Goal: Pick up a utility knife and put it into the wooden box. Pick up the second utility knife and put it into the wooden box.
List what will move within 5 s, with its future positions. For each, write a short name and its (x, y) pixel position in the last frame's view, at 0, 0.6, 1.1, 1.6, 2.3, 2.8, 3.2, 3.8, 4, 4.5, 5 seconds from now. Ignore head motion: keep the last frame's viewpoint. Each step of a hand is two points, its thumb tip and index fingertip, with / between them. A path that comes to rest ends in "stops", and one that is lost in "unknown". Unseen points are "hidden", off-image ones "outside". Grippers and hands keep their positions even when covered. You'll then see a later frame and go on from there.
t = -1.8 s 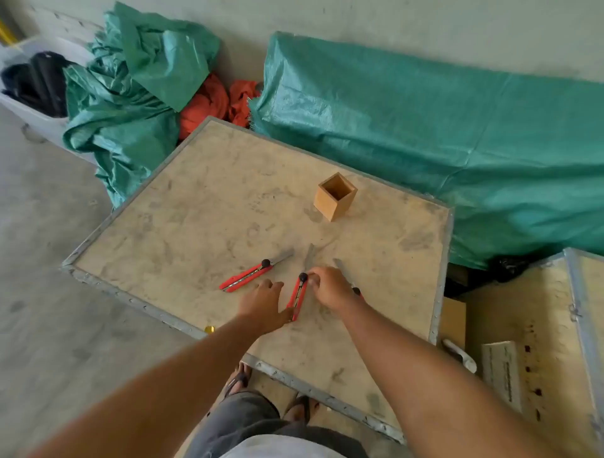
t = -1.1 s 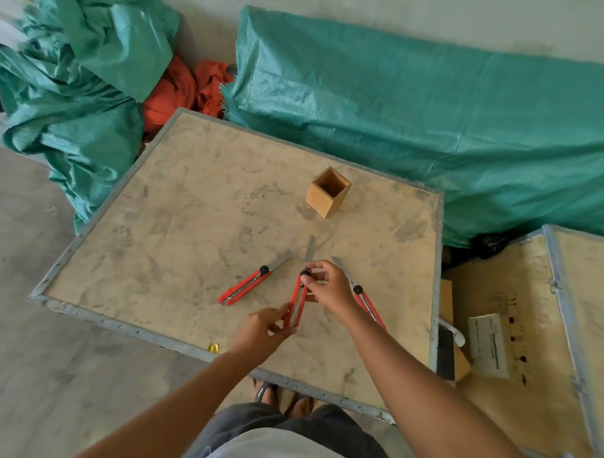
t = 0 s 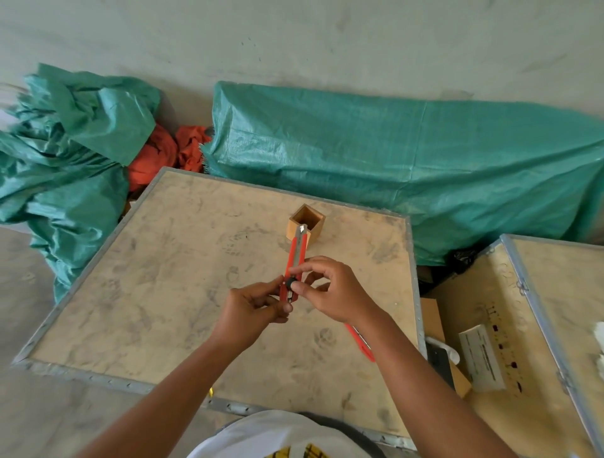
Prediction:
red utility knife: (295, 263) (306, 248) (326, 202) (318, 213) stops
red utility knife: (232, 325) (232, 325) (232, 325) (232, 325) (232, 325) (237, 327) (252, 307) (295, 257) (308, 249) (316, 234) (326, 229)
left hand: (289, 309)/(287, 279) (299, 292)/(298, 265) (306, 227)/(301, 213) (303, 227)/(297, 212) (247, 294)/(238, 283) (230, 346)/(229, 331) (247, 330)/(242, 308) (290, 293)/(288, 269) (307, 290)/(303, 262) (312, 276)/(311, 249) (316, 266)/(317, 241)
right hand: (293, 284)/(290, 273) (299, 265)/(305, 261) (325, 210)/(324, 199) (323, 217)/(317, 208) (269, 283)/(269, 276) (249, 311)/(251, 306) (265, 284)/(265, 278) (296, 276)/(289, 266) (311, 270)/(303, 260) (313, 260)/(318, 251) (326, 235)/(325, 229)

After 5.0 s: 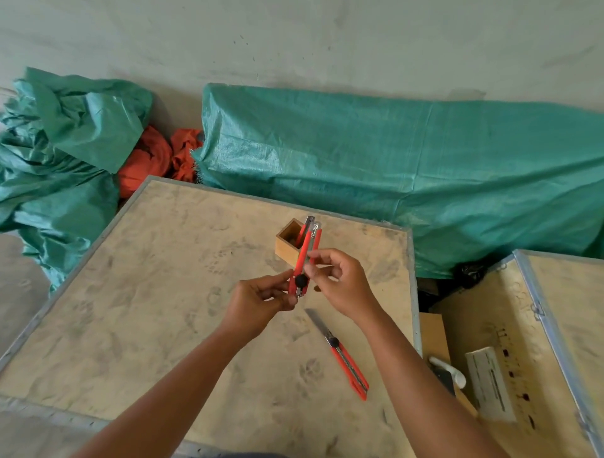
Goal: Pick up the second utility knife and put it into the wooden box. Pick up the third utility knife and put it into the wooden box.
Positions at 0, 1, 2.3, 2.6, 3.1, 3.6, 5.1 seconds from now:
red utility knife: (306, 259) (300, 226) (296, 220) stops
red utility knife: (345, 364) (345, 364) (347, 365) (342, 365) (334, 347) (310, 335) (308, 285)
left hand: (294, 301)/(295, 272) (294, 247)/(287, 231) (349, 378)/(338, 366) (341, 380)/(342, 373) (326, 379)/(327, 350) (299, 368)/(303, 344) (295, 323)/(299, 301)
right hand: (306, 265)/(306, 258) (303, 232)/(298, 222) (342, 346)/(330, 334) (340, 346)/(333, 339) (338, 324)/(333, 314) (315, 336)/(308, 325) (313, 294)/(311, 284)

